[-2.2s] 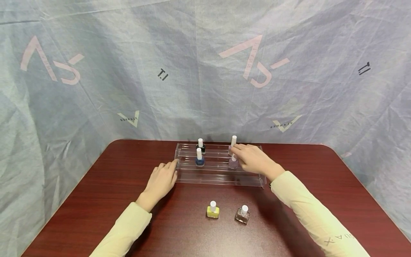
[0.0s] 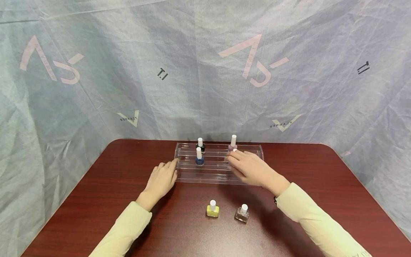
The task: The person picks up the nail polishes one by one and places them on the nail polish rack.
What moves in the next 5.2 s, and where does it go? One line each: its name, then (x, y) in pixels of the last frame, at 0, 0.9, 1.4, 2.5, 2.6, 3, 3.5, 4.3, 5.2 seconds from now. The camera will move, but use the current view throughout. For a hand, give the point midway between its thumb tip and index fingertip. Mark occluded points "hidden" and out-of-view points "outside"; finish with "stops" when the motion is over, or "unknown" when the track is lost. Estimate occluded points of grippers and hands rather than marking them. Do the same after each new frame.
yellow nail polish bottle: (213, 210) (213, 210) (213, 210) (213, 210) (212, 211) (213, 211) (212, 210) (211, 200) (207, 183)
right hand: (228, 165) (221, 184) (216, 192) (212, 207) (212, 208) (216, 207) (215, 207) (215, 195) (210, 177)

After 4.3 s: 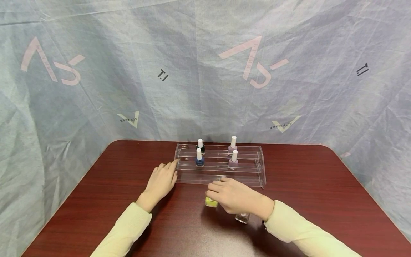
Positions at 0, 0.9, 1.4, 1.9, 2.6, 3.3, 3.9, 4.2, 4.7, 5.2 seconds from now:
yellow nail polish bottle: (211, 201) (207, 184) (204, 175) (203, 171) (201, 174) stops
right hand: (215, 196) (210, 178) (207, 171) (206, 167) (204, 170) (201, 171) (201, 170) (200, 170) (198, 169) (203, 170)

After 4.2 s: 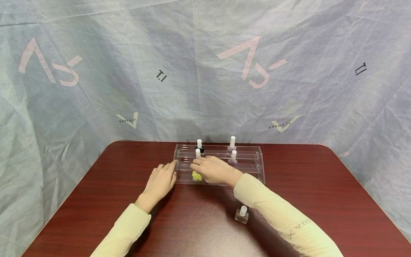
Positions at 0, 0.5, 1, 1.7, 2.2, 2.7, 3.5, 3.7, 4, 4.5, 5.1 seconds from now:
right hand: (199, 171) (197, 170) (202, 170) (211, 179) (220, 186) (228, 196) (239, 210) (240, 212) (242, 214) (246, 215) (246, 215)

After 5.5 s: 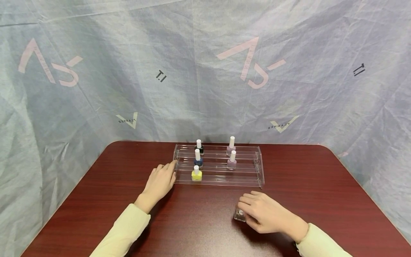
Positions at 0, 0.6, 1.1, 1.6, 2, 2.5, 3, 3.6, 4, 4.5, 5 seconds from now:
brown nail polish bottle: (240, 214) (240, 206) (239, 195) (237, 184) (236, 177) (233, 174) stops
right hand: (246, 215) (246, 206) (245, 195) (241, 184) (239, 177) (238, 173) (236, 174) (235, 175) (235, 175) (235, 173) (234, 170)

